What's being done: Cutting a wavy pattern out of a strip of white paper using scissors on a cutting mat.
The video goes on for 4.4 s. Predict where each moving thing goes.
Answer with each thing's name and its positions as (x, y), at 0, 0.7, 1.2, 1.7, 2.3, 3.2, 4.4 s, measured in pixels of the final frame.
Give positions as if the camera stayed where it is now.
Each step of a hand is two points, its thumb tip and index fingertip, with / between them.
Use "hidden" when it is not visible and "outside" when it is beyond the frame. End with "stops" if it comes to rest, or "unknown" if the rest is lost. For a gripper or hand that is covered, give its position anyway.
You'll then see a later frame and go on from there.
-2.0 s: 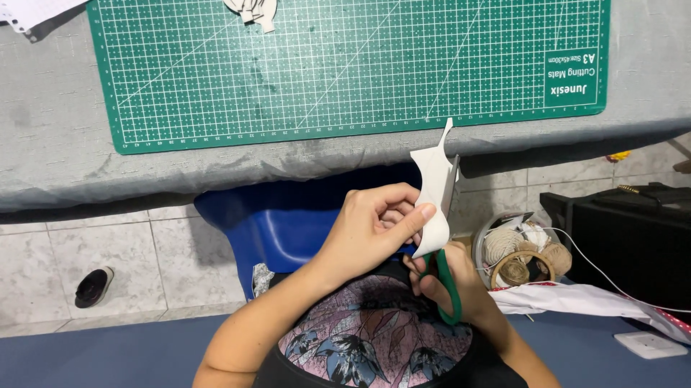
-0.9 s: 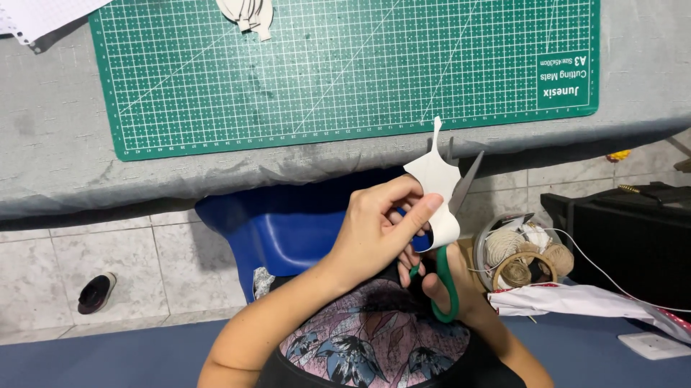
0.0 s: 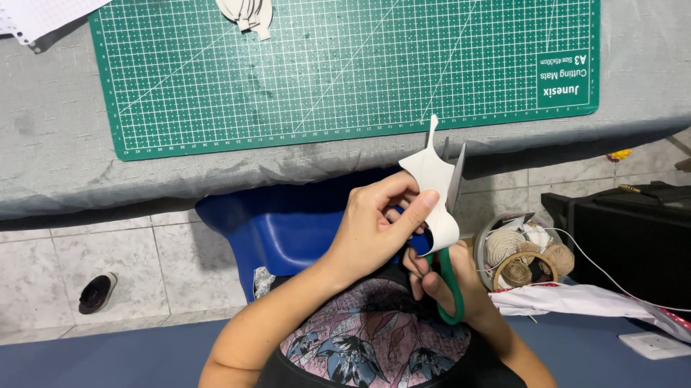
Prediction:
wavy white paper strip: (434, 191) (436, 191) (433, 192) (433, 195) (430, 199) (427, 207) (432, 213)
left hand: (434, 197)/(432, 206) (438, 196)/(434, 205) (436, 198)/(434, 204) (439, 198)/(428, 212) (437, 205)/(421, 220) (435, 205)/(403, 224) (436, 202)/(433, 215)
right hand: (426, 279)/(423, 276) (437, 278)/(427, 271) (436, 282)/(439, 278) (440, 284)/(429, 274) (440, 286)/(444, 280) (447, 288)/(446, 278) (439, 285)/(444, 280)

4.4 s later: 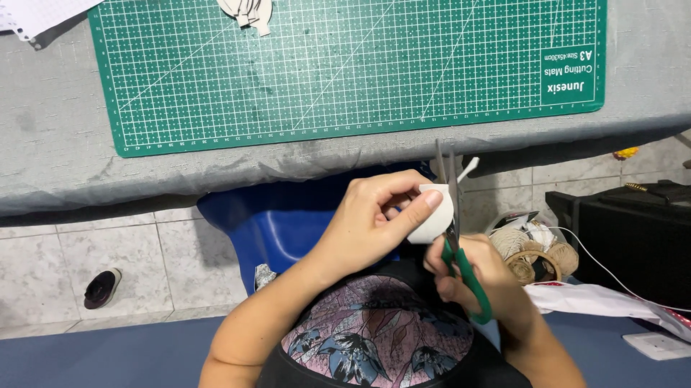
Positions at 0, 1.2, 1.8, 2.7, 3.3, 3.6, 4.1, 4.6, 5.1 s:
green-handled scissors: (455, 235) (455, 229) (468, 234) (475, 212) (450, 225) (444, 236) (454, 238) stops
wavy white paper strip: (434, 210) (440, 195) (426, 202) (467, 132) (415, 95) (412, 103) (413, 111) stops
left hand: (438, 199)/(435, 212) (439, 197)/(438, 198) (436, 199)/(431, 205) (466, 100)/(431, 79) (439, 195)/(440, 186) (439, 188)/(438, 185) (428, 198)/(429, 197) (429, 199)/(430, 198) (433, 195)/(434, 194)
right hand: (441, 283)/(446, 278) (439, 281)/(441, 270) (463, 288)/(470, 277) (445, 243)/(449, 252) (422, 260)/(426, 263) (412, 279)/(425, 268) (435, 291)/(447, 275) stops

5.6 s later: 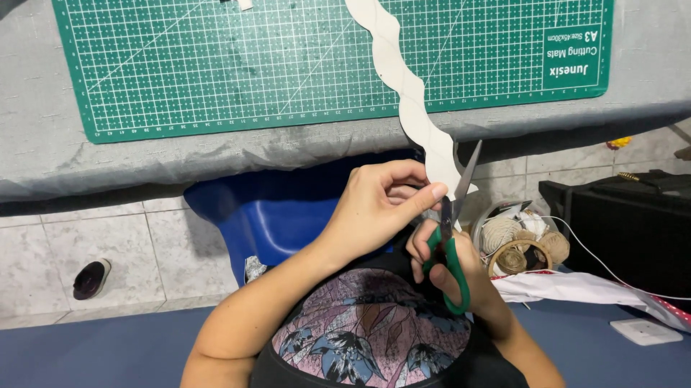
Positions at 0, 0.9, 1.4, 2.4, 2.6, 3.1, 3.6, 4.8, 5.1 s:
wavy white paper strip: (411, 97) (412, 98) (413, 103) (426, 108) (426, 109) (429, 112) (435, 117) (445, 126) (445, 126)
left hand: (440, 190)/(439, 191) (440, 185)/(438, 188) (436, 193)/(436, 196) (439, 200)/(436, 207) (437, 199)/(433, 209) (431, 198)/(434, 202) (429, 205)/(431, 210) stops
right hand: (432, 272)/(421, 262) (430, 272)/(431, 273) (437, 275)/(430, 268) (444, 276)/(439, 269) (445, 278)/(444, 272) (440, 287)/(444, 282) (445, 288)/(451, 283) (447, 295)/(461, 278) (444, 292)/(465, 284)

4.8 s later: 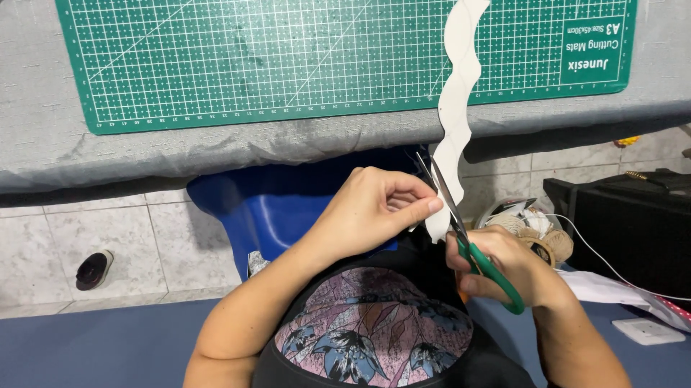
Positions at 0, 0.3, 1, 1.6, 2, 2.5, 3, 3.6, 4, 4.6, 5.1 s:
wavy white paper strip: (455, 119) (454, 119) (439, 124) (438, 128) (441, 131) (429, 148) (426, 146) (433, 146) stops
left hand: (434, 205)/(438, 206) (435, 205)/(439, 205) (434, 199)/(436, 201) (437, 204)/(438, 208) (435, 188)/(435, 188) (448, 195)/(446, 198) (444, 195)/(443, 198) (443, 194)/(439, 197) (443, 199)/(442, 201) (440, 204)/(435, 211) (437, 196)/(440, 200)
right hand: (453, 293)/(467, 276) (450, 289)/(471, 282) (440, 286)/(445, 271) (434, 279)/(441, 275) (430, 281)/(441, 283) (443, 280)/(435, 270) (446, 276)/(437, 268) (443, 278)/(442, 275) (449, 280)/(439, 269) (444, 281)/(452, 281) (448, 285)/(444, 276)

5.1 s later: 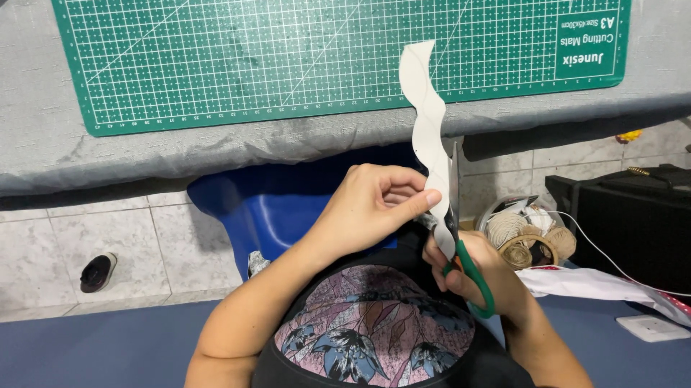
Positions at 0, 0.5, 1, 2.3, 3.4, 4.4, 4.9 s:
wavy white paper strip: (430, 149) (429, 149) (434, 150) (442, 158) (446, 161) stops
left hand: (434, 194)/(436, 197) (430, 200)/(433, 203) (429, 191)/(436, 193) (436, 208)/(433, 216) (427, 203)/(432, 205) (438, 206)/(436, 211) (443, 196)/(434, 197)
right hand: (446, 283)/(442, 274) (442, 279)/(453, 284) (443, 284)/(457, 284) (457, 284)/(478, 272) (442, 286)/(448, 279) (432, 278)/(438, 276) (432, 278)/(441, 280)

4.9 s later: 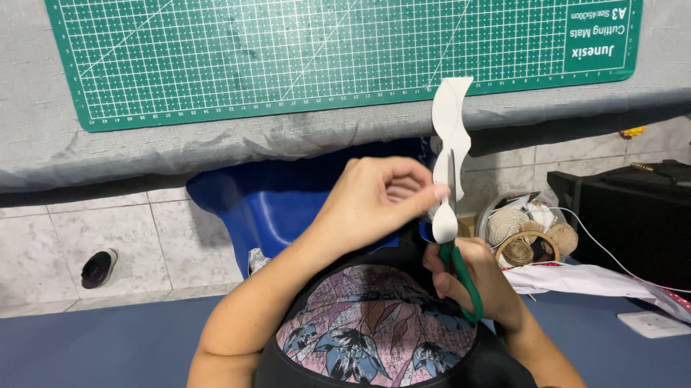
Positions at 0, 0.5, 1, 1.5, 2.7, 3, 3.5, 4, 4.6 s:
wavy white paper strip: (448, 162) (450, 161) (447, 161) (446, 159) (443, 164) (447, 162) (442, 165) (445, 170) (447, 177)
left hand: (446, 194)/(437, 195) (450, 191)/(446, 193) (445, 184)/(449, 188) (442, 182)/(446, 186) (437, 189)/(439, 191) (437, 187)/(441, 188) (435, 191)/(439, 192) (435, 193)/(439, 192) (434, 198)/(439, 198)
right hand: (434, 277)/(443, 278) (444, 276)/(439, 270) (445, 271)/(432, 266) (439, 271)/(440, 275) (438, 277)/(444, 277) (441, 276)/(432, 261) (437, 272)/(444, 274) (444, 283)/(440, 267) (447, 279)/(457, 275)

